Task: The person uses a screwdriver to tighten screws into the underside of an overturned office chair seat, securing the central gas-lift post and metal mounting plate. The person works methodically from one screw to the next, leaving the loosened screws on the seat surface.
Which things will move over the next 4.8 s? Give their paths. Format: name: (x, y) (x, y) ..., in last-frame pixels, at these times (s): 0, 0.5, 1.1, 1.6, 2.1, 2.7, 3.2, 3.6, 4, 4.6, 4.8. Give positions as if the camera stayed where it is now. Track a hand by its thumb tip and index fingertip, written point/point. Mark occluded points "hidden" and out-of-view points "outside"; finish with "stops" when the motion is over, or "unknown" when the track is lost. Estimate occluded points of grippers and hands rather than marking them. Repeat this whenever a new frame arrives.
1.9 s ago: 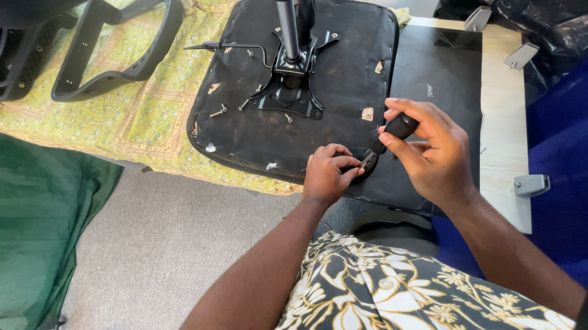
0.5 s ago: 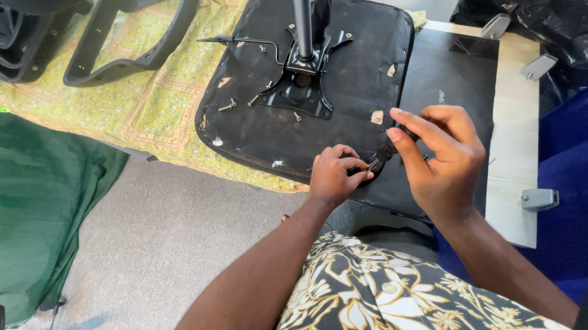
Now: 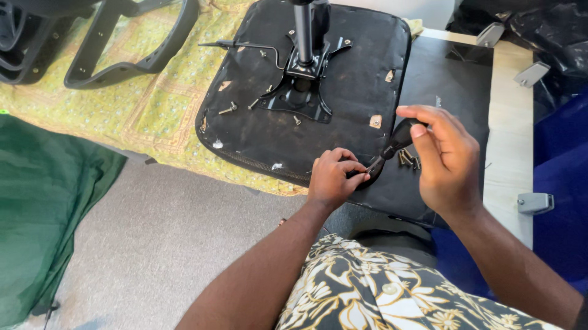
black-handled screwdriver: (395, 144) (391, 144) (391, 140) (388, 143) (388, 140) (386, 142) (388, 140) (386, 141) stops
right hand: (414, 126)/(404, 112) (395, 132)/(398, 107) (400, 120)/(405, 92) (392, 122)/(395, 95) (394, 120)/(400, 92) (394, 120)/(390, 102) (400, 121)/(402, 96) (384, 113)/(391, 91) (378, 117)/(381, 99) (393, 110)/(388, 90) (385, 111)/(380, 98)

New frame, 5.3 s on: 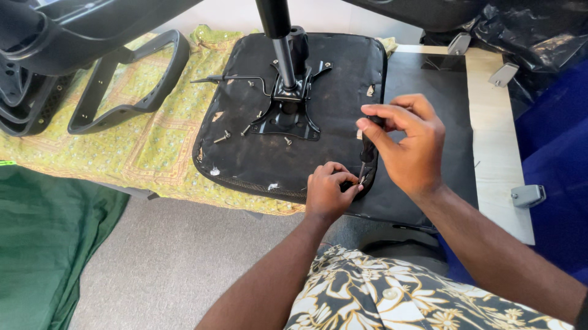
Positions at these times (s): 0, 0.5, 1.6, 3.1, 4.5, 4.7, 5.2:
right hand: (365, 123)/(369, 107) (362, 123)/(362, 109) (366, 119)/(363, 109) (364, 123)/(366, 101) (370, 117)/(370, 98) (379, 118)/(368, 113) (366, 124)/(365, 114)

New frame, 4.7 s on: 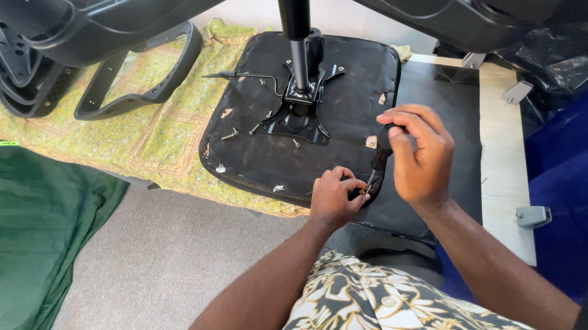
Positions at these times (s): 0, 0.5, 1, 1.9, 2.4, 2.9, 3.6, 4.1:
right hand: (394, 126)/(384, 121) (382, 132)/(381, 122) (376, 129)/(383, 118) (386, 133)/(389, 122) (380, 136)/(382, 120) (379, 129)/(379, 116) (385, 130)/(383, 120) (370, 128)/(373, 117)

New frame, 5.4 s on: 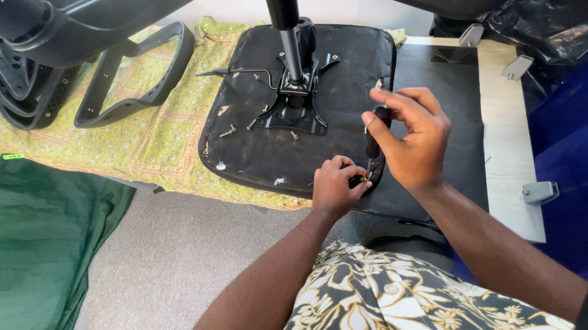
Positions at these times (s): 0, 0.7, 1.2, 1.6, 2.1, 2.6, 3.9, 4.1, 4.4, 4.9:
right hand: (369, 113)/(373, 92) (365, 115)/(369, 102) (367, 112)/(370, 96) (365, 113)/(367, 101) (363, 115)/(363, 98) (375, 113)/(373, 90) (366, 125)/(376, 88) (378, 119)/(368, 103) (377, 114)/(378, 92) (375, 111)/(365, 95)

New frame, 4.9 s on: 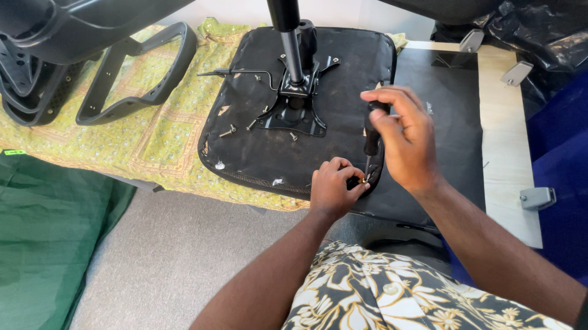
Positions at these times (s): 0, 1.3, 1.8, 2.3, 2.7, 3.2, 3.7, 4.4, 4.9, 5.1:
right hand: (375, 112)/(365, 96) (373, 116)/(366, 101) (367, 117)/(373, 101) (368, 116)/(369, 103) (370, 114)/(372, 98) (382, 113)/(378, 88) (385, 111)/(370, 103) (383, 111)/(384, 84) (389, 113)/(374, 95) (375, 116)/(376, 103)

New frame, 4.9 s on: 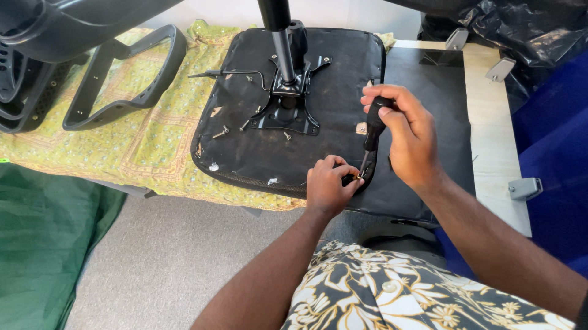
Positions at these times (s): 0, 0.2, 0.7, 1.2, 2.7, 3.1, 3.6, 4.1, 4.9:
black-handled screwdriver: (374, 131) (374, 138) (374, 132) (399, 124) (395, 127) stops
left hand: (362, 183)/(356, 177) (362, 182)/(356, 176) (362, 182)/(357, 176) (364, 182)/(355, 175) (363, 180)/(355, 175) (361, 180)/(354, 173) (362, 176)/(355, 164) (360, 176)/(358, 166) (361, 179)/(358, 171)
right hand: (381, 110)/(366, 93) (368, 113)/(369, 101) (379, 110)/(377, 85) (415, 96)/(414, 78) (415, 97)/(412, 84) (417, 96)/(414, 83) (420, 96)/(416, 88) stops

